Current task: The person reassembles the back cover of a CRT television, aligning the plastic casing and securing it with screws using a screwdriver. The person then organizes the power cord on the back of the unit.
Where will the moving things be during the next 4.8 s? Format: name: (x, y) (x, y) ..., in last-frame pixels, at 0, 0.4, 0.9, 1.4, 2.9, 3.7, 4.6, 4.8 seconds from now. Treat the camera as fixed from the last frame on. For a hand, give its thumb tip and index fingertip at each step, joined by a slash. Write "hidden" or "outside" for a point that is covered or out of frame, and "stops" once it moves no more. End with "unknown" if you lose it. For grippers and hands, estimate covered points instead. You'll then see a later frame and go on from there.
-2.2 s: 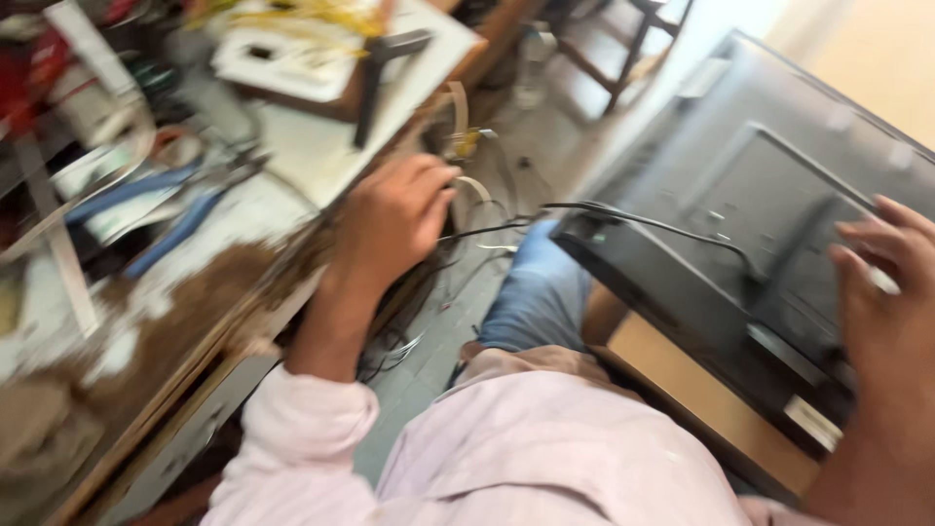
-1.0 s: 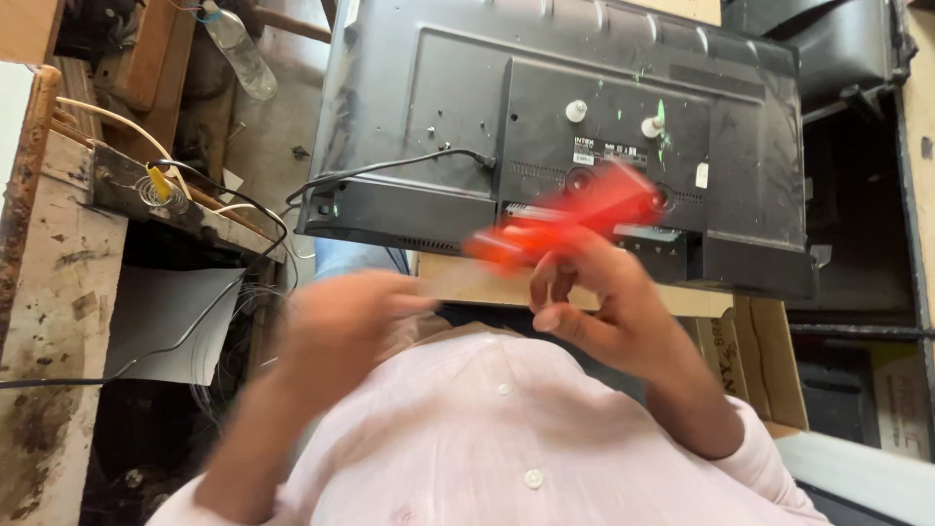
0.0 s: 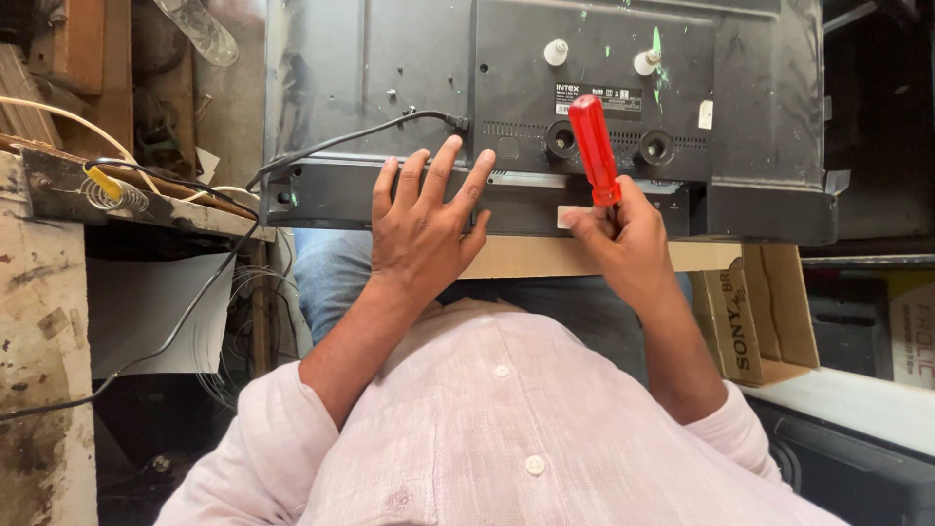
long red-handled screwdriver: (606, 197) (598, 216) (614, 205) (609, 202) (833, 261) outside outside outside
small metal screw: hidden hidden hidden hidden (517, 218) (692, 204) (730, 190) (740, 187)
left hand: (483, 213)/(486, 150) (481, 230)/(484, 160) (459, 245)/(475, 198) (378, 97)/(384, 79) (496, 229)/(501, 206) (607, 257)/(637, 188) (585, 255)/(614, 225) (586, 258)/(618, 225)
right hand: (572, 212)/(602, 216) (561, 224)/(597, 224) (570, 220)/(610, 225) (574, 209)/(602, 219) outside outside (880, 121)/(921, 122) (903, 107)/outside

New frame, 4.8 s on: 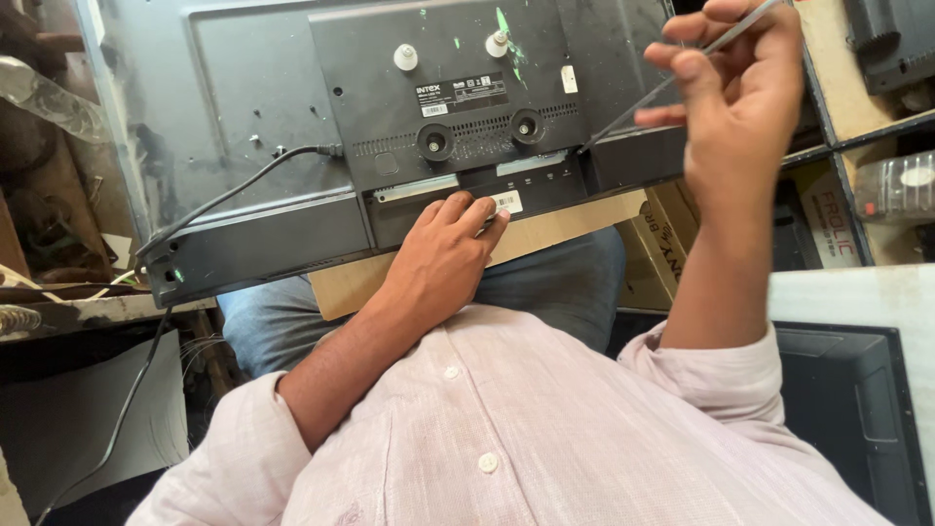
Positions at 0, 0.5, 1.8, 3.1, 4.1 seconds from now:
long red-handled screwdriver: (709, 51) (755, 49) (738, 63) (666, 145) outside
small metal screw: hidden hidden (275, 145) (435, 210) outside
left hand: (482, 252)/(501, 212) (481, 259)/(499, 216) (264, 139)/(255, 136) (404, 209)/(415, 183) (456, 94)/(438, 36)
right hand: (680, 47)/(716, 27) (703, 62)/(732, 36) (696, 68)/(713, 56) (711, 123)/(712, 94) outside

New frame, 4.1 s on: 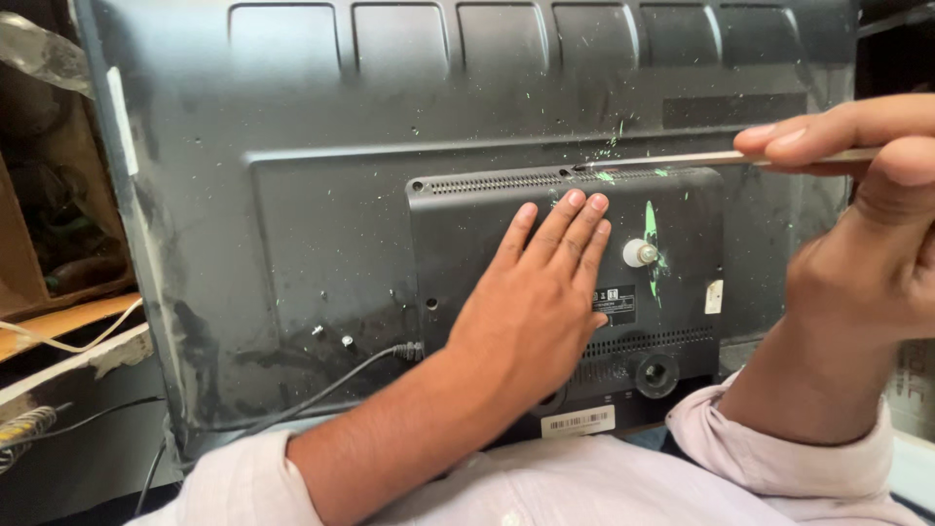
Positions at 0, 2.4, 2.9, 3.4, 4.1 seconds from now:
long red-handled screwdriver: (789, 156) (756, 87) (758, 194) (714, 173) outside
small metal screw: (570, 169) (586, 172) (601, 263) hidden hidden
small metal screw: hidden hidden hidden (373, 350) outside
left hand: (601, 314)/(597, 219) (616, 309)/(628, 214) (386, 305)/(387, 289) (374, 359)/(378, 344) outside
right hand: (881, 158)/(835, 139) (820, 68)/(836, 27) (911, 56)/(848, 108) outside/(919, 152) unknown

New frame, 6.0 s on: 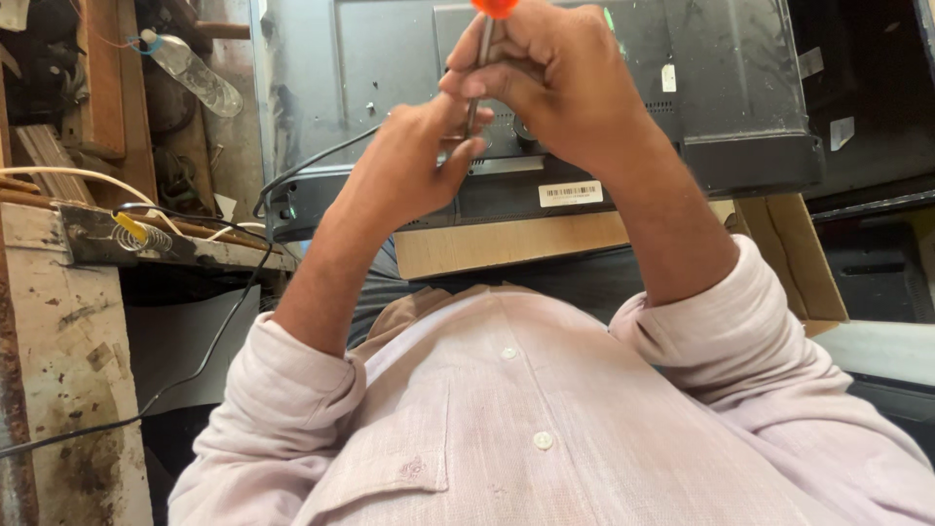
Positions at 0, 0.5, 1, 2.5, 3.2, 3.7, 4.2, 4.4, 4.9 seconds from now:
long red-handled screwdriver: (482, 56) (501, 79) (510, 73) outside outside outside outside outside outside
small metal screw: hidden (465, 175) (456, 178) (463, 139) hidden hidden hidden hidden hidden
small metal screw: (371, 107) (371, 107) (371, 107) (399, 94) (446, 73) outside outside outside hidden
left hand: (475, 139)/(467, 117) (466, 234)/(462, 211) (459, 232)/(461, 210) (393, 95)/(389, 82) (432, 96)/(432, 70) outside outside outside outside
right hand: (462, 81)/(463, 58) (492, 92)/(466, 58) (471, 114)/(494, 83) (585, 28)/outside outside outside outside outside outside

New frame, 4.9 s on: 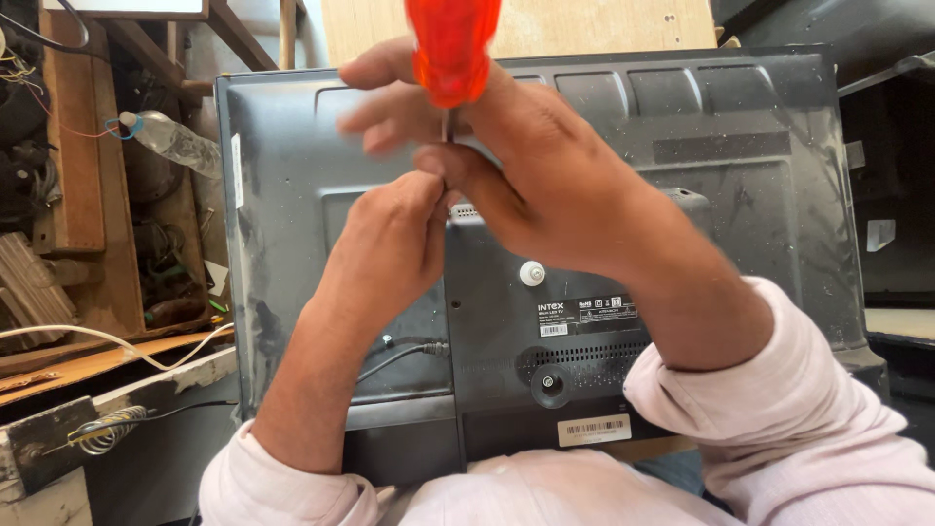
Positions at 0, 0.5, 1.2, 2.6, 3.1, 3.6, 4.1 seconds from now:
long red-handled screwdriver: (447, 117) (419, 132) (453, 187) outside outside (925, 288) (898, 259)
small metal screw: (387, 339) (387, 339) (365, 334) (716, 304) (746, 306) (739, 311) (732, 316)
left hand: (443, 204)/(459, 172) (437, 209)/(430, 174) (372, 343)/(373, 333) (707, 329)/(714, 315) (740, 287)/(737, 264) (781, 271)/(772, 262) (601, 237)/(613, 187)
right hand: (402, 188)/(416, 140) (398, 165)/(411, 137) (441, 161)/(450, 157) outside outside outside outside

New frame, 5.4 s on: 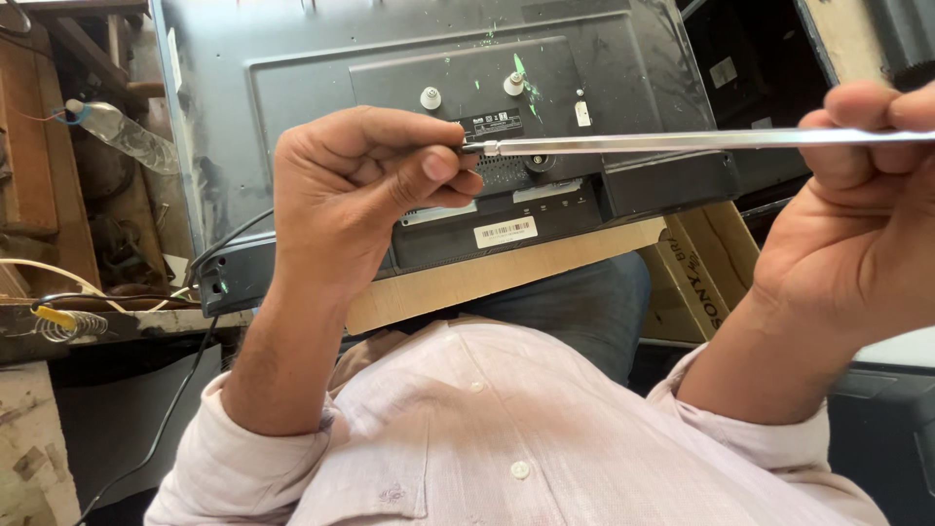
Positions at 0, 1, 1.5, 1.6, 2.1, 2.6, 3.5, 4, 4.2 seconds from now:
long red-handled screwdriver: (774, 139) (625, 22) outside outside outside outside outside outside outside
small metal screw: (473, 148) (550, 106) outside (551, 2) outside hidden hidden hidden outside
left hand: (440, 159)/(449, 134) (547, 138)/(541, 108) outside (553, 2)/outside (560, 27)/(550, 15) outside outside (575, 22)/(580, 10) (581, 4)/outside
right hand: outside/(877, 139) outside unknown

